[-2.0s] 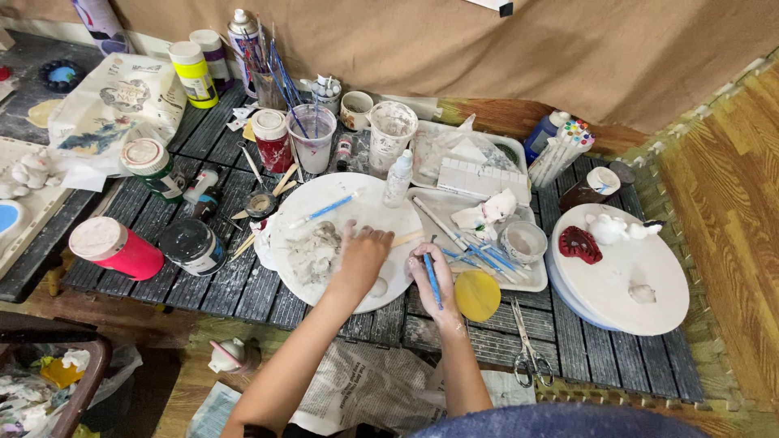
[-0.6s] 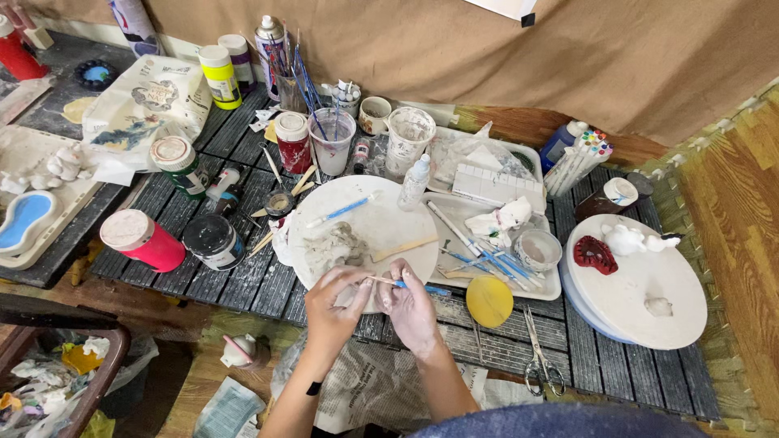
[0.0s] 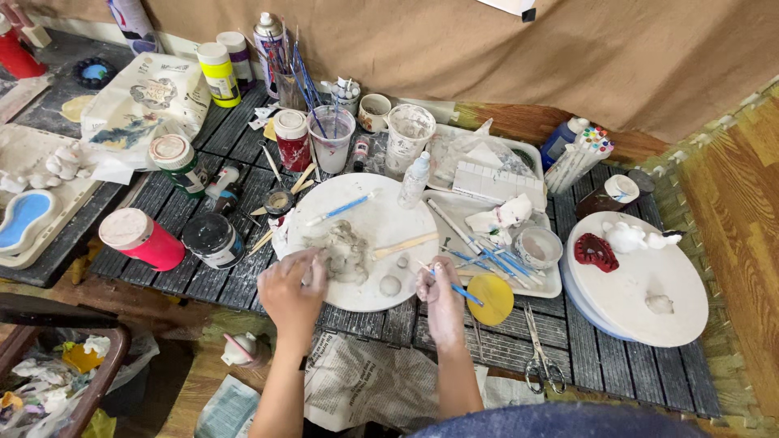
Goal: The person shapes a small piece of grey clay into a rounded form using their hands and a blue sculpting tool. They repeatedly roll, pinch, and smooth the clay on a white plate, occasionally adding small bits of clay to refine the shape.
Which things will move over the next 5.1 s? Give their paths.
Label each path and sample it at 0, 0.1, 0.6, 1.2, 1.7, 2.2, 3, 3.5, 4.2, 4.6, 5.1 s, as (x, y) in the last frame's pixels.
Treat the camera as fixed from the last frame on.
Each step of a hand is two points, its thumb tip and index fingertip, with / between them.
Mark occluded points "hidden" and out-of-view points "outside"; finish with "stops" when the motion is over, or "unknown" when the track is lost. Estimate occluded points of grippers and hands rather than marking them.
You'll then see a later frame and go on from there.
blue sculpting tool: (455, 287) (454, 287) (447, 293) (437, 294) (431, 302) stops
left hand: (316, 259)/(312, 257) (316, 254)/(311, 253) (336, 255)/(331, 254) (337, 272)/(332, 249) (392, 304)/(383, 272) stops
right hand: (439, 264)/(431, 265) (437, 266)/(428, 267) (430, 271)/(423, 275) (415, 283)/(412, 280) (413, 296)/(414, 292) (409, 299)/(408, 292) stops

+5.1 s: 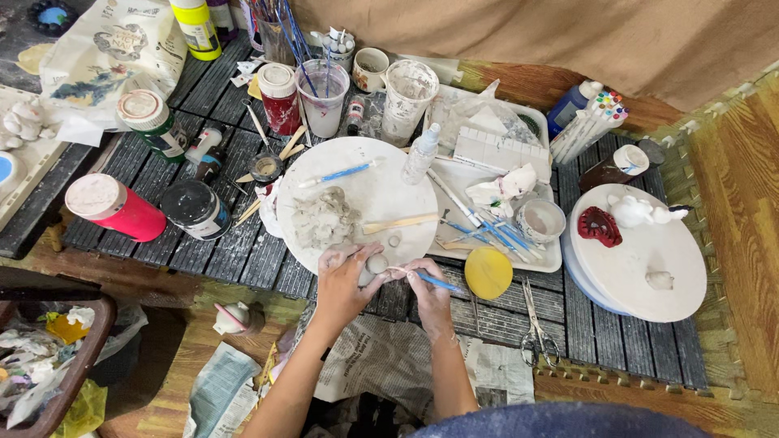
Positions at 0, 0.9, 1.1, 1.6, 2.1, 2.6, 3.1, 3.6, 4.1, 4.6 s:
blue sculpting tool: (427, 279) (426, 277) (426, 276) (451, 243) (389, 202) stops
thin blue paintbrush: hidden hidden hidden hidden hidden (310, 36) (374, 169) (439, 278) (435, 281) (466, 271)
left hand: (387, 276)/(378, 246) (385, 276)/(378, 246) (385, 276)/(378, 246) (383, 283)/(370, 245) (318, 198)/(309, 170) (330, 62)/(332, 61) (365, 221)/(380, 198) (382, 302)/(361, 262) (382, 304)/(376, 270) (383, 305)/(371, 265)
right hand: (409, 274)/(407, 270) (409, 272)/(408, 268) (408, 272)/(406, 266) (434, 240)/(431, 236) (399, 217)/(405, 202) (486, 253)/(479, 247) (407, 240)/(425, 207) (466, 290)/(456, 283) (453, 284)/(443, 279) (489, 276)/(476, 271)

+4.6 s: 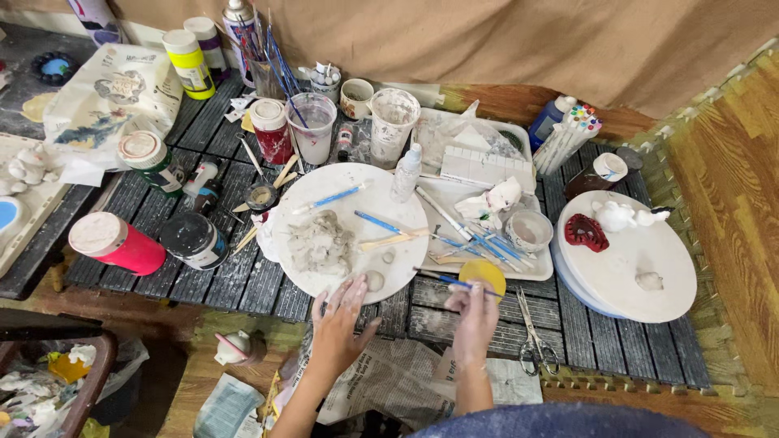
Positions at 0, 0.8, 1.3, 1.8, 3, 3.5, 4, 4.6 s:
thin blue paintbrush: (458, 282) (487, 283) (459, 312) (463, 309) (460, 245) stops
small grey clay bit: (388, 257) (393, 279) (397, 297) (386, 296) (361, 282) hidden hidden hidden
left hand: (377, 320)/(364, 281) (389, 252)/(391, 251) (398, 306)/(394, 289) (386, 306)/(381, 290) (368, 290)/(354, 260) (392, 287)/(377, 262) (386, 287)/(368, 258) (384, 287)/(367, 256)
right hand: (479, 285)/(466, 281) (498, 287)/(494, 284) (472, 311)/(463, 307) (471, 311)/(465, 307) (403, 274)/(403, 263) (406, 300)/(407, 288) (388, 287)/(388, 270) (384, 287)/(387, 274)

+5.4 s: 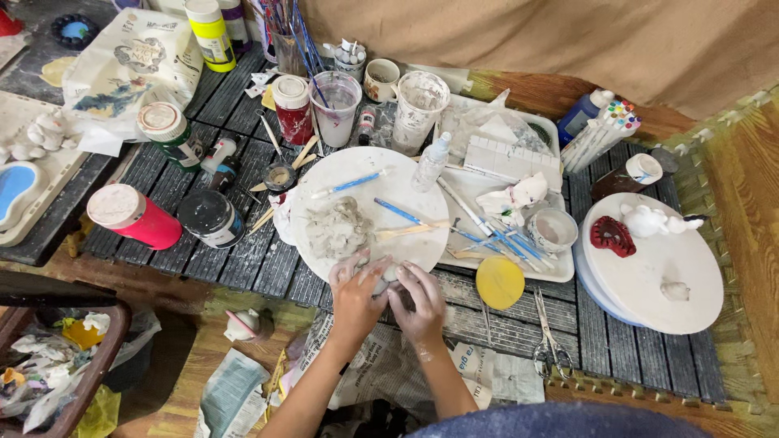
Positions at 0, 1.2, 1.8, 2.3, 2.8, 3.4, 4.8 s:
left hand: (389, 286)/(389, 259) (405, 297)/(394, 260) (405, 301)/(402, 270) (401, 303)/(382, 261) (398, 292)/(390, 265) stops
right hand: (393, 287)/(400, 270) (408, 283)/(403, 263) (419, 276)/(416, 262) (413, 286)/(418, 262) (408, 285)/(410, 260) (419, 282)/(422, 262) (398, 288)/(399, 265)

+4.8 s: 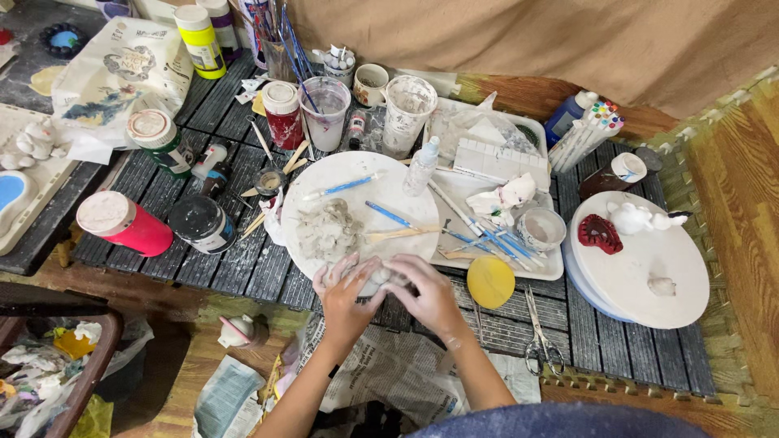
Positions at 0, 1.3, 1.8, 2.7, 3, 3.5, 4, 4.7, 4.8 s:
rounded grey clay form: (380, 275) (372, 280) (372, 291) (372, 291) (372, 291) (372, 291) (372, 291) (336, 315) (344, 315)
left hand: (385, 288)/(377, 262) (386, 287)/(374, 263) (385, 288)/(376, 264) (380, 282)/(378, 268) (388, 294)/(369, 256) (379, 245)/(385, 218) (349, 244)/(355, 227) (365, 293)/(353, 268) (368, 294)/(357, 265)
right hand: (387, 288)/(388, 265) (375, 228)/(366, 216) (408, 219)/(406, 206) (413, 254)/(409, 247) (412, 259)/(407, 254) (408, 263)/(402, 259) (402, 273)/(397, 269) (402, 282)/(395, 273) (395, 296)/(392, 277)

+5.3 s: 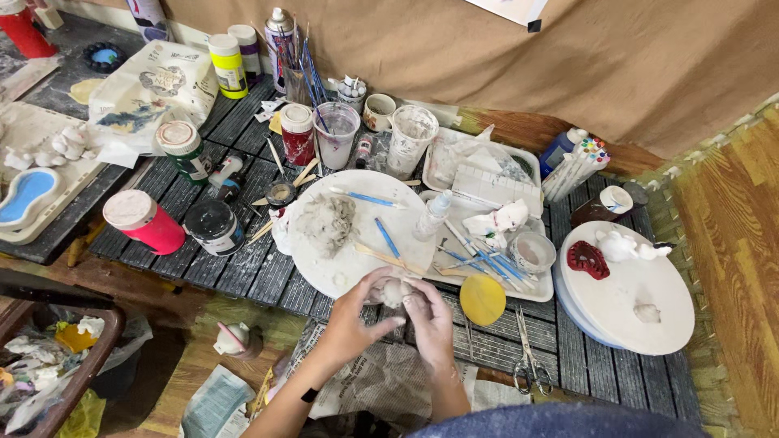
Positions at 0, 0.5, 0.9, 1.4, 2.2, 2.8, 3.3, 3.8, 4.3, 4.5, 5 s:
rounded grey clay form: (392, 293) (393, 305) (399, 308) (396, 311) (411, 310) (446, 321) (431, 307) (427, 306) (422, 308) (415, 305) (417, 314)
left hand: (400, 323)/(388, 273) (402, 331)/(382, 297) (408, 343)/(387, 308) (405, 348)/(387, 316) (406, 340)/(400, 305) (423, 360)/(421, 317) (416, 338)/(409, 300) (406, 338)/(408, 299) (410, 336)/(410, 301) (411, 333)/(407, 301) (411, 339)/(413, 313)
right hand: (405, 297)/(406, 279) (411, 313)/(405, 294) (419, 316)/(408, 307) (429, 321)/(417, 304) (420, 333)/(416, 306) (435, 337)/(430, 317) (422, 331)/(427, 312) (422, 328)/(423, 313) stops

